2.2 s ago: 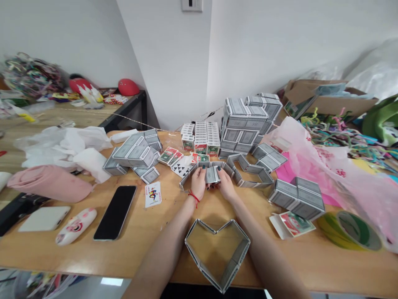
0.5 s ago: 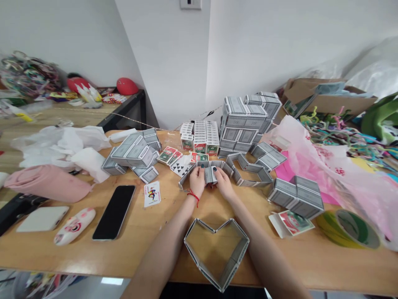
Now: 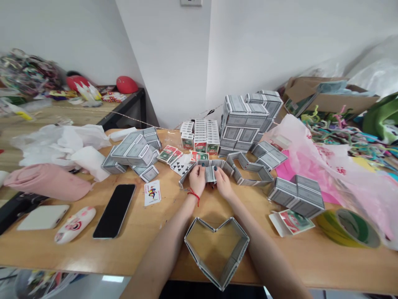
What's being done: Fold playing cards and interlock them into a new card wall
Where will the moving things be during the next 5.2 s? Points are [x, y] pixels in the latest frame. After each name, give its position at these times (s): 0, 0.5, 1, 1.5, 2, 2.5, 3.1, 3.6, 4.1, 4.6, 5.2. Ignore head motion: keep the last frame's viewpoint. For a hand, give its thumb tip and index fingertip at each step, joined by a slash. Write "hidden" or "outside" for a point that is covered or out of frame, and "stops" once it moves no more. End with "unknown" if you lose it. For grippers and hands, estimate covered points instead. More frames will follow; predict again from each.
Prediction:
left hand: [203, 167]/[205, 171] [203, 167]/[206, 171] [201, 167]/[204, 171] [202, 167]/[205, 170] [203, 167]/[207, 168] [206, 169]/[211, 164] [210, 169]/[211, 166] [210, 176]/[211, 166] [213, 180]/[213, 166] [215, 185]/[215, 167] [211, 179]/[213, 164]
right hand: [215, 170]/[212, 176] [217, 170]/[212, 176] [212, 172]/[208, 170] [209, 175]/[209, 169] [208, 177]/[211, 165] [209, 178]/[213, 161] [210, 178]/[217, 162] [208, 180]/[218, 162] [216, 173]/[220, 162] [218, 175]/[220, 159] [217, 171]/[215, 163]

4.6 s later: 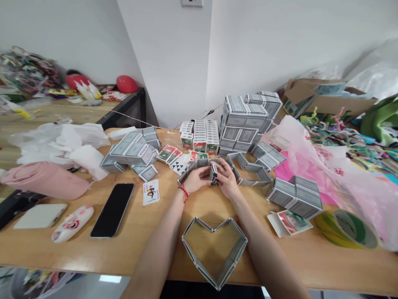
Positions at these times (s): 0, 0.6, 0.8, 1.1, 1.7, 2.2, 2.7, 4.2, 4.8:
left hand: [214, 185]/[214, 167] [210, 179]/[212, 164] [209, 178]/[212, 164] [209, 179]/[211, 164] [207, 179]/[211, 166] [208, 179]/[210, 165] [208, 179]/[210, 166] [212, 172]/[209, 181] [197, 176]/[195, 188]
right hand: [216, 175]/[219, 159] [216, 171]/[214, 163] [215, 171]/[211, 167] [215, 172]/[211, 168] [214, 172]/[211, 177] [216, 171]/[210, 170] [213, 176]/[210, 172] [217, 169]/[216, 179] [216, 170]/[217, 179]

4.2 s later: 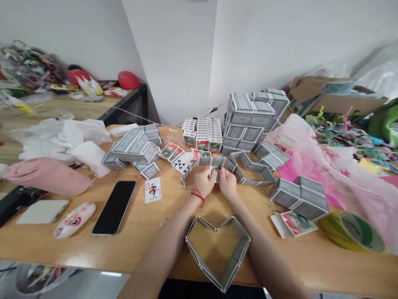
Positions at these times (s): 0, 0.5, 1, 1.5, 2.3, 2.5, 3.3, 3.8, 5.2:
grey-backed folded playing card: [214, 174] [213, 175] [210, 179] [209, 178] [223, 179] [221, 182] [212, 178] [212, 171] [213, 170]
joker playing card: [153, 189] [153, 189] [156, 189] [180, 181] [217, 169] [218, 172] [213, 176] [212, 172] [212, 172]
left hand: [215, 171]/[211, 180] [200, 175]/[197, 187] [160, 186]/[152, 187] unknown
right hand: [221, 168]/[218, 178] [219, 169]/[220, 178] [217, 172]/[216, 170] [217, 172]/[215, 171] [233, 165]/[221, 169] [226, 167]/[221, 167] [216, 173]/[217, 171] stops

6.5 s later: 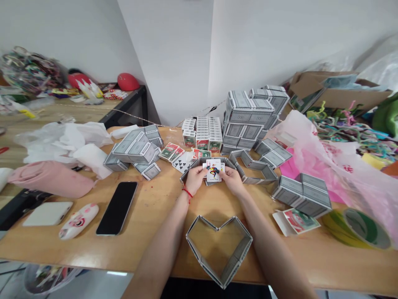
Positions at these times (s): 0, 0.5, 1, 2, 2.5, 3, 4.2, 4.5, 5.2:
left hand: [209, 169]/[211, 170] [208, 168]/[210, 169] [210, 170]/[213, 168] [213, 171]/[211, 171] [213, 171]/[210, 171] [210, 168]/[207, 174] stops
right hand: [218, 172]/[214, 171] [220, 170]/[216, 170] [220, 171]/[216, 169] [218, 171]/[215, 170] [218, 172]/[217, 176] [215, 174]/[215, 177] [215, 174]/[216, 181] [218, 171]/[216, 177] [218, 169]/[214, 171]

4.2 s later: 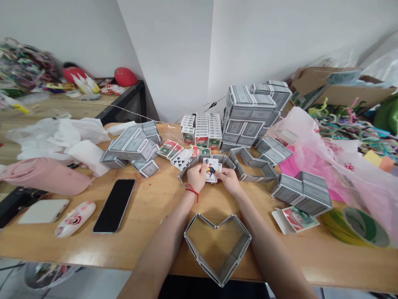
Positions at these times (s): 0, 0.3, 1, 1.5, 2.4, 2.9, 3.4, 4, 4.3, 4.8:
grey-backed folded playing card: [216, 169] [219, 165] [219, 165] [217, 165] [218, 162] [219, 162] [219, 163] stops
left hand: [206, 164]/[206, 174] [208, 166]/[207, 174] [207, 165]/[206, 173] [205, 166]/[206, 167] [210, 168]/[209, 172] [212, 169]/[210, 173] stops
right hand: [214, 172]/[214, 179] [217, 168]/[215, 175] [217, 167]/[213, 169] [215, 169]/[213, 169] [219, 168]/[222, 157] [219, 167]/[220, 159] [221, 166]/[221, 161] [222, 165]/[221, 161] stops

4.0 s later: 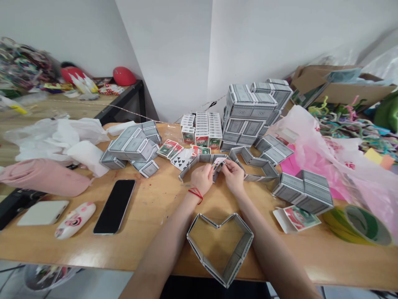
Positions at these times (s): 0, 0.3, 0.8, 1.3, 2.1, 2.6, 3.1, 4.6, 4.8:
right hand: [222, 165]/[222, 160] [222, 164]/[221, 160] [225, 163]/[222, 161] [225, 163]/[223, 163] [221, 167]/[219, 164] [222, 167]/[220, 166] [221, 168]/[218, 167] stops

